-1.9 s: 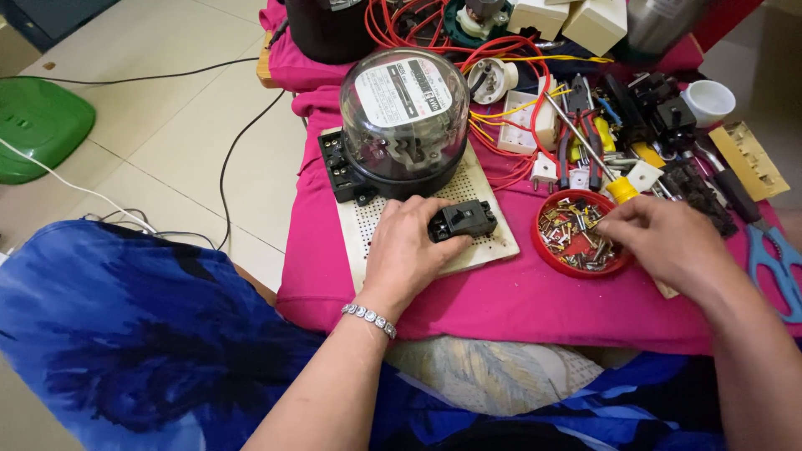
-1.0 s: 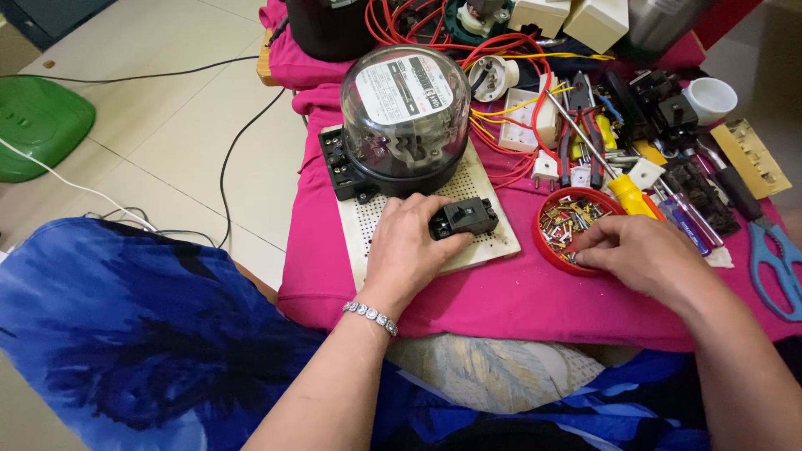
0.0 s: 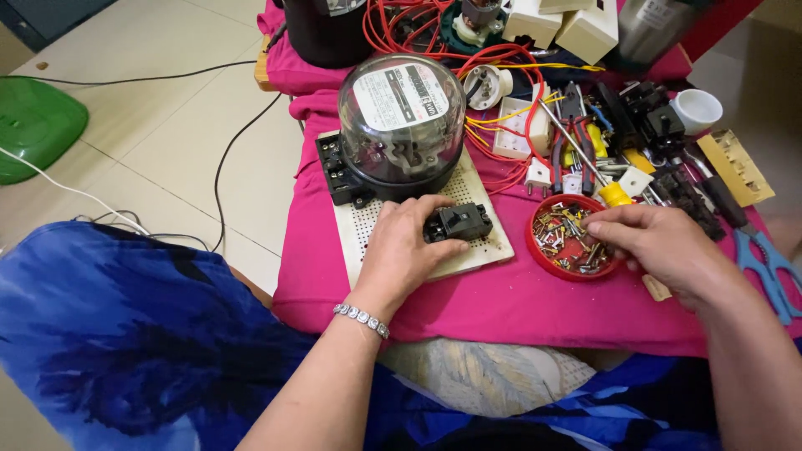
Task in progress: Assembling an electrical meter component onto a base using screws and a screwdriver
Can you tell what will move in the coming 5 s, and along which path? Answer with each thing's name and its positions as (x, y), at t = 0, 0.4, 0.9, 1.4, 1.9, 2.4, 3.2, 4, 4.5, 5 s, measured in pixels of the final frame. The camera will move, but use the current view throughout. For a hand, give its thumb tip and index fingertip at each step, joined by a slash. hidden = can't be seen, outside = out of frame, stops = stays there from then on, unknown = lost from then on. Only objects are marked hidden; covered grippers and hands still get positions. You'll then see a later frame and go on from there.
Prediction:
large yellow and red screwdriver: (613, 194) (613, 194) (613, 194) (613, 194) (613, 194) (613, 194) (616, 195) (604, 179) (620, 119) (540, 125)
left hand: (461, 249)/(448, 205) (464, 259)/(449, 203) (452, 251)/(448, 210) (456, 256)/(445, 203) (469, 254)/(457, 189) (468, 250)/(460, 202) (463, 246)/(456, 215) stops
right hand: (597, 230)/(588, 233) (590, 236)/(591, 234) (587, 236)/(585, 241) (547, 232)/(544, 228) (524, 251)/(519, 244) (520, 242)/(517, 238) (609, 204)/(642, 189) (624, 198)/(624, 151) (642, 115)/(625, 93) (528, 123)/(535, 102)

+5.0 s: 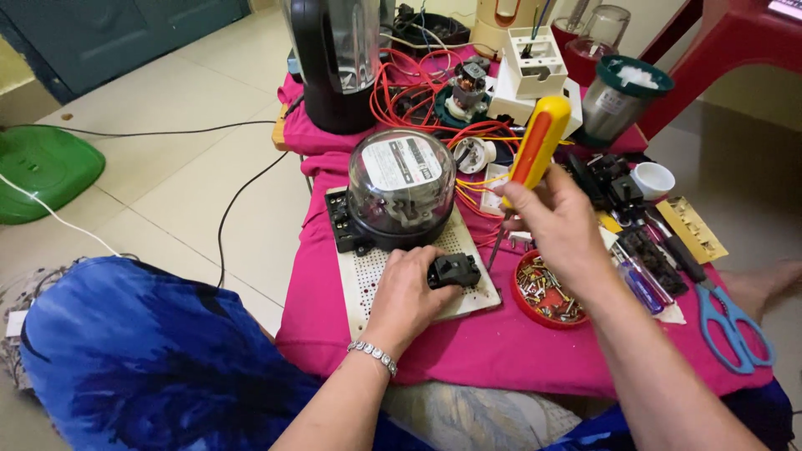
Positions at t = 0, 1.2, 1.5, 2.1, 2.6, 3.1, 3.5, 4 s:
large yellow and red screwdriver: (519, 185) (554, 167) (548, 167) (535, 167) (532, 162) (539, 164) (548, 169) (563, 165)
right hand: (509, 184)/(514, 166) (503, 229)/(495, 219) (500, 230)/(492, 221) (488, 232)/(488, 227) (490, 238)/(487, 224) (492, 236)/(498, 229) (498, 238)/(489, 221) (504, 228)/(499, 219)

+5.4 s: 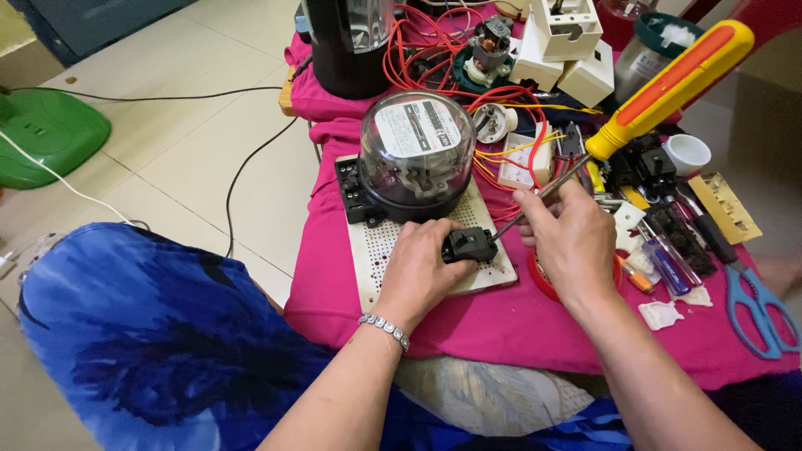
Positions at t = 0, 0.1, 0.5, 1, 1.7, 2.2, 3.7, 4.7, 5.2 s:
large yellow and red screwdriver: (608, 140) (603, 139) (539, 142) (549, 132) (563, 138) (568, 140) (569, 141) (575, 135) (538, 108)
left hand: (472, 269)/(461, 234) (472, 267)/(461, 233) (471, 268)/(460, 232) (469, 270)/(460, 235) (471, 269)/(460, 233) (470, 268)/(460, 233) (477, 268)/(464, 229) (481, 263)/(464, 230) (477, 252)/(457, 218)
right hand: (522, 194)/(531, 207) (519, 195)/(528, 206) (491, 206)/(495, 205) (503, 217)/(508, 204) (506, 220)/(509, 214) (503, 217)/(505, 213) (515, 212)/(514, 199) (516, 210)/(513, 199) (498, 190)/(496, 177)

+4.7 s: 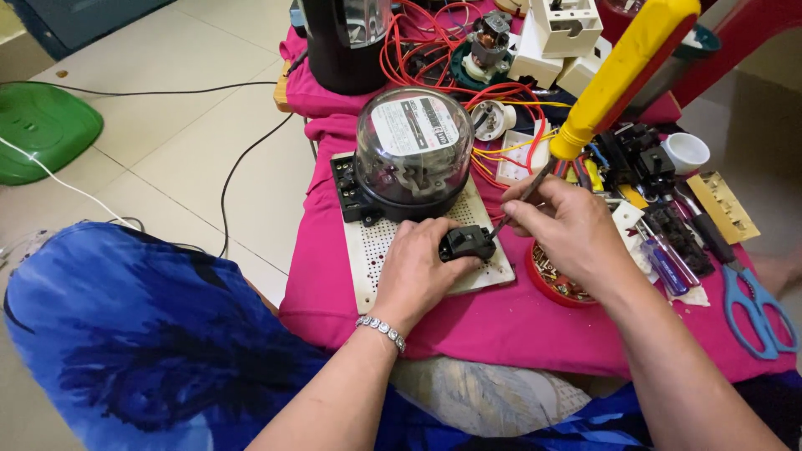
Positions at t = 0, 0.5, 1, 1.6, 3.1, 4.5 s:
large yellow and red screwdriver: (573, 135) (536, 108) (521, 99) (530, 115) (554, 132) (558, 143)
right hand: (513, 210)/(510, 199) (495, 190)/(493, 177) (497, 191)/(493, 183) (498, 198)/(497, 191) (503, 213)/(498, 202) (501, 217)/(500, 204)

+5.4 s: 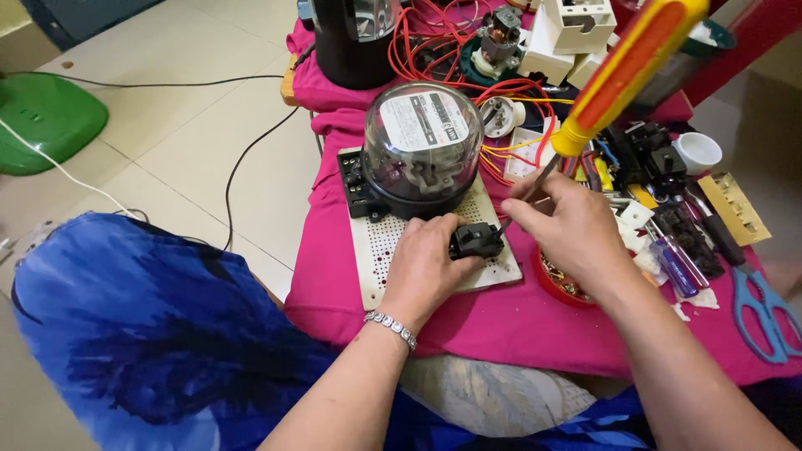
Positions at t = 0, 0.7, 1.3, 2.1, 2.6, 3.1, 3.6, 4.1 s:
large yellow and red screwdriver: (573, 135) (572, 146) (563, 134) (562, 135) (550, 132) (561, 132) (544, 125) (567, 129)

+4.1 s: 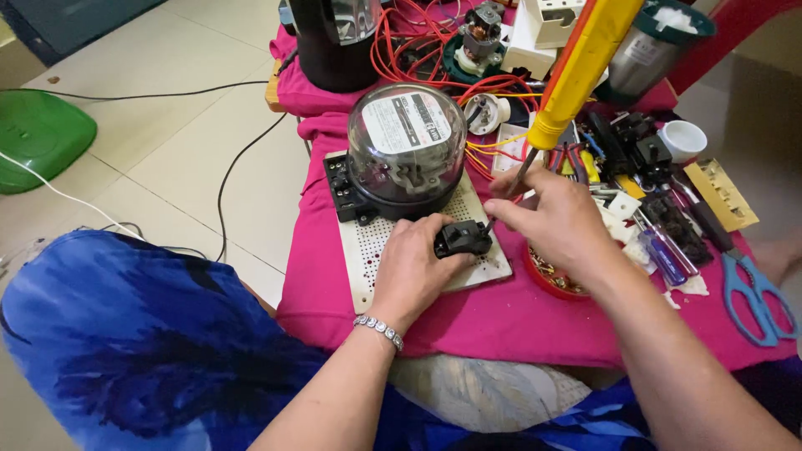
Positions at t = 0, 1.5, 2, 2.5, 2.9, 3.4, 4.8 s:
large yellow and red screwdriver: (546, 128) (528, 132) (529, 135) (538, 134) (537, 134) (527, 139) (540, 134)

